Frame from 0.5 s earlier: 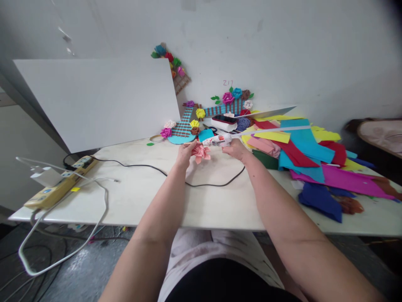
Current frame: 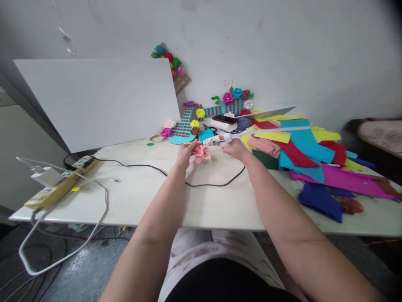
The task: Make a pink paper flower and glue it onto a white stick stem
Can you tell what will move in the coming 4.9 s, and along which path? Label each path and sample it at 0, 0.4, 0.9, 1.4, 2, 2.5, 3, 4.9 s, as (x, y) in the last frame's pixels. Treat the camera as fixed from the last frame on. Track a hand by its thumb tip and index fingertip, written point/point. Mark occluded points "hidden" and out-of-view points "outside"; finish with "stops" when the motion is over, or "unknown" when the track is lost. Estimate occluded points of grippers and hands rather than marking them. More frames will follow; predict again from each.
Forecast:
pink paper flower: (200, 153) (200, 153) (200, 153) (194, 148) (190, 145) (196, 147) (198, 151) (204, 155)
white hot glue gun: (220, 141) (221, 140) (223, 139) (225, 136) (211, 152) (209, 153) (209, 154) hidden
thin white stick: hidden hidden hidden (197, 138) (195, 133) (199, 135) (206, 140) (206, 146)
left hand: (199, 140)/(201, 144) (198, 139)/(201, 144) (199, 140)/(201, 145) (189, 136)/(192, 141) (183, 134)/(188, 137) (190, 135)/(193, 140) (195, 138)/(197, 143) (204, 149)/(203, 152)
right hand: (224, 150)/(222, 148) (224, 149)/(224, 149) (224, 149)/(224, 149) (221, 146)/(221, 145) (220, 156)/(213, 147) (214, 158)/(210, 151) (214, 150)/(214, 149) (210, 148)/(204, 145)

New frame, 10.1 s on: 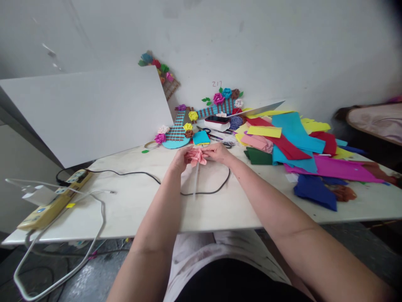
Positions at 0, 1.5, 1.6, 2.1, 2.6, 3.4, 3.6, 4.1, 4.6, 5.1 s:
pink paper flower: (198, 156) (197, 151) (197, 152) (195, 157) (196, 154) (198, 152) (198, 151) (198, 151) (196, 150) (193, 149)
right hand: (202, 152)/(198, 151) (205, 148)/(199, 148) (204, 149)/(199, 149) (205, 152)/(200, 154) (205, 151)/(199, 151) (205, 149)/(200, 147) (204, 149)/(200, 146) (205, 149)/(201, 145) (206, 149)/(202, 144) (208, 148)/(207, 151)

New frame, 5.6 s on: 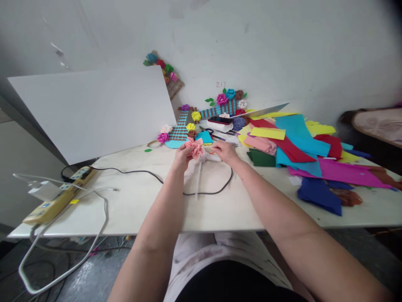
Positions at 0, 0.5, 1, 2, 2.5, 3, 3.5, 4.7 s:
thin white stick: (207, 148) (208, 148) (209, 148) (209, 147) (208, 148) (208, 148) (217, 147) (228, 140)
right hand: (212, 149)/(211, 151) (213, 149)/(214, 151) (214, 149)/(215, 150) (214, 148)/(215, 150) (214, 147)/(214, 151) (215, 147)/(215, 150) (223, 147)/(222, 149) (228, 144)/(227, 145)

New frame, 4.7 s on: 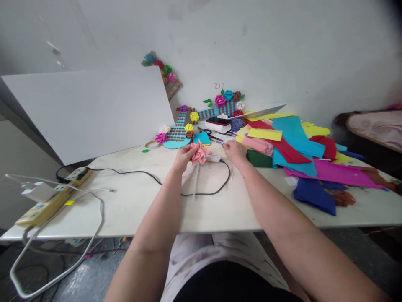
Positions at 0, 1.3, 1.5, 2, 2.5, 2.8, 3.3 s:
left hand: (199, 146)/(197, 152) (202, 152)/(202, 147) (203, 153)/(202, 146) (203, 149)/(201, 143) (203, 154)/(202, 141) (204, 155)/(205, 146) (204, 153)/(203, 149)
right hand: (226, 145)/(225, 146) (209, 147)/(210, 151) (209, 146)/(210, 151) (209, 146)/(211, 149) (208, 147)/(213, 149) (208, 148)/(210, 150) (208, 147)/(210, 151)

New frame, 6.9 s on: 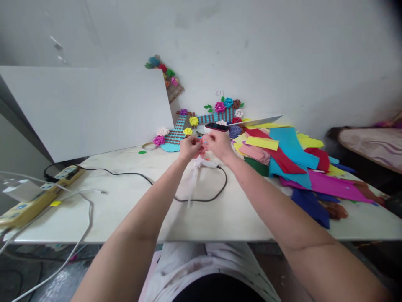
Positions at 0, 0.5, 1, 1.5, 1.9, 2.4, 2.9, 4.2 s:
pink paper flower: (203, 150) (200, 156) (201, 159) (207, 160) (207, 160) (207, 161) (206, 163) (203, 161)
left hand: (198, 144)/(199, 143) (201, 146)/(197, 149) (200, 151)/(198, 153) (203, 154)/(202, 154) (203, 155)/(202, 155) unknown
right hand: (206, 139)/(204, 144) (221, 162)/(221, 158) (211, 146)/(209, 148) (209, 153)/(204, 153) (209, 152)/(204, 151) stops

